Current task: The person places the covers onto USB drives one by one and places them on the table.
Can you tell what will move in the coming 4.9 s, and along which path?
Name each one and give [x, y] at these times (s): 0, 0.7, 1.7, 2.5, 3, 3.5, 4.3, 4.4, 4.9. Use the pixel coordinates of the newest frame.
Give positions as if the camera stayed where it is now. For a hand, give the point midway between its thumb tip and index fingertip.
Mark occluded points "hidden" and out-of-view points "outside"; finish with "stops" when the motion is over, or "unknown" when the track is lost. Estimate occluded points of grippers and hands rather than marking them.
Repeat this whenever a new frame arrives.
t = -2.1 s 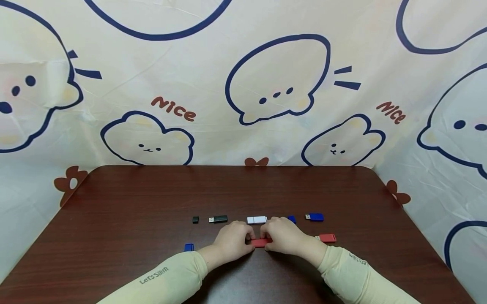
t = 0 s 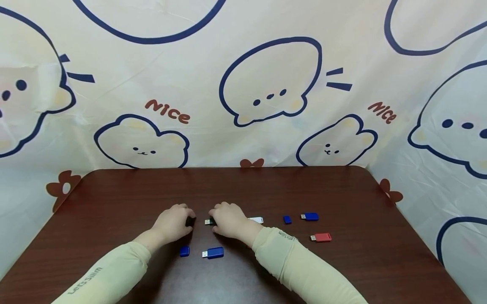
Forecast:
black USB drive: [212, 221] [211, 221] [216, 216] [216, 214] [216, 215] [215, 214] [213, 211] stops
black USB cap: [189, 221] [192, 221] [198, 218] [204, 214] [205, 215] [205, 215] [205, 211] stops
left hand: [187, 224] [188, 223] [196, 220] [203, 217] [203, 218] [204, 218] [200, 209] stops
right hand: [208, 222] [209, 222] [214, 219] [213, 217] [212, 218] [207, 218] [210, 209] stops

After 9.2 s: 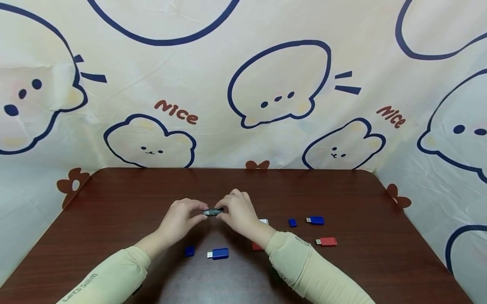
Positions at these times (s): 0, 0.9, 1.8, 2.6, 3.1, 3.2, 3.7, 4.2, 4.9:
black USB drive: [216, 212] [214, 218] [211, 223] stops
black USB cap: [206, 212] [205, 218] [203, 223] stops
left hand: [202, 214] [202, 220] [199, 224] [198, 226] [198, 226] [198, 226] [197, 225] [194, 230] [185, 253]
right hand: [210, 213] [209, 219] [208, 223] [209, 225] [209, 225] [209, 224] [209, 224] [212, 228] [212, 257]

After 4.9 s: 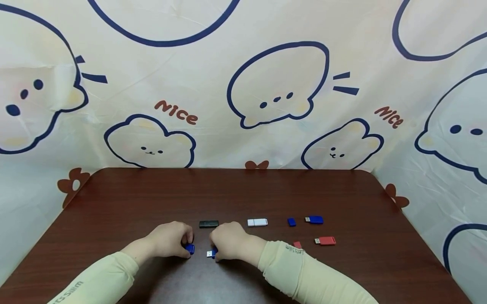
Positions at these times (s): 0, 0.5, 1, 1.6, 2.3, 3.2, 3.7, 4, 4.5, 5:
blue USB drive: [215, 253] [213, 252] [215, 242] [218, 236] [217, 239] [214, 238] stops
blue USB cap: [189, 249] [190, 248] [193, 245] [196, 242] [198, 241] [199, 239] stops
left hand: [185, 252] [184, 252] [187, 249] [191, 243] [193, 244] [196, 243] stops
right hand: [211, 256] [213, 252] [212, 244] [211, 238] [208, 241] [206, 241] [203, 242] [204, 238] stops

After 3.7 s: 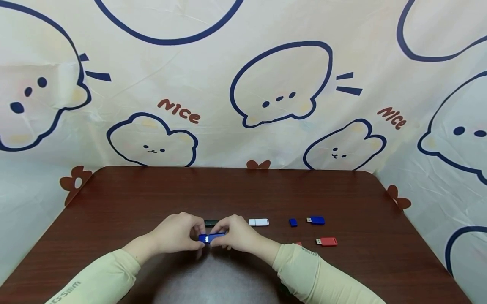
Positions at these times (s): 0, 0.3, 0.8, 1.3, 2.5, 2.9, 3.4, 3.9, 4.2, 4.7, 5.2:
left hand: [198, 242] [198, 241] [199, 242] [199, 242] [203, 231] [203, 230] [196, 233] stops
right hand: [205, 241] [206, 237] [206, 237] [207, 237] [207, 236] [207, 236] [207, 236] [207, 237] [207, 236] [207, 230] [206, 231]

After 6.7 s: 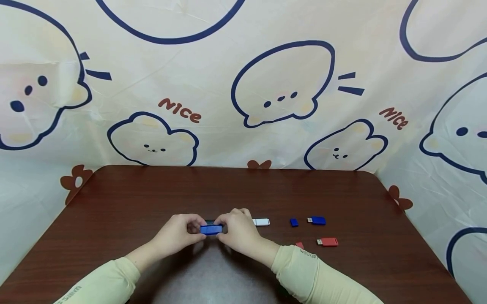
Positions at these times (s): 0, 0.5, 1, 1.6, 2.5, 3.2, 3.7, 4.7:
blue USB drive: [214, 230] [212, 240] [211, 242] [212, 245] [212, 245] [212, 246] stops
blue USB cap: [203, 230] [202, 240] [202, 242] [202, 245] [203, 245] [202, 246] [202, 246] [203, 251]
left hand: [201, 232] [199, 242] [198, 245] [200, 247] [199, 247] [199, 249] [199, 250] [241, 225]
right hand: [211, 230] [210, 241] [209, 245] [210, 247] [210, 248] [211, 249] [210, 248] [273, 216]

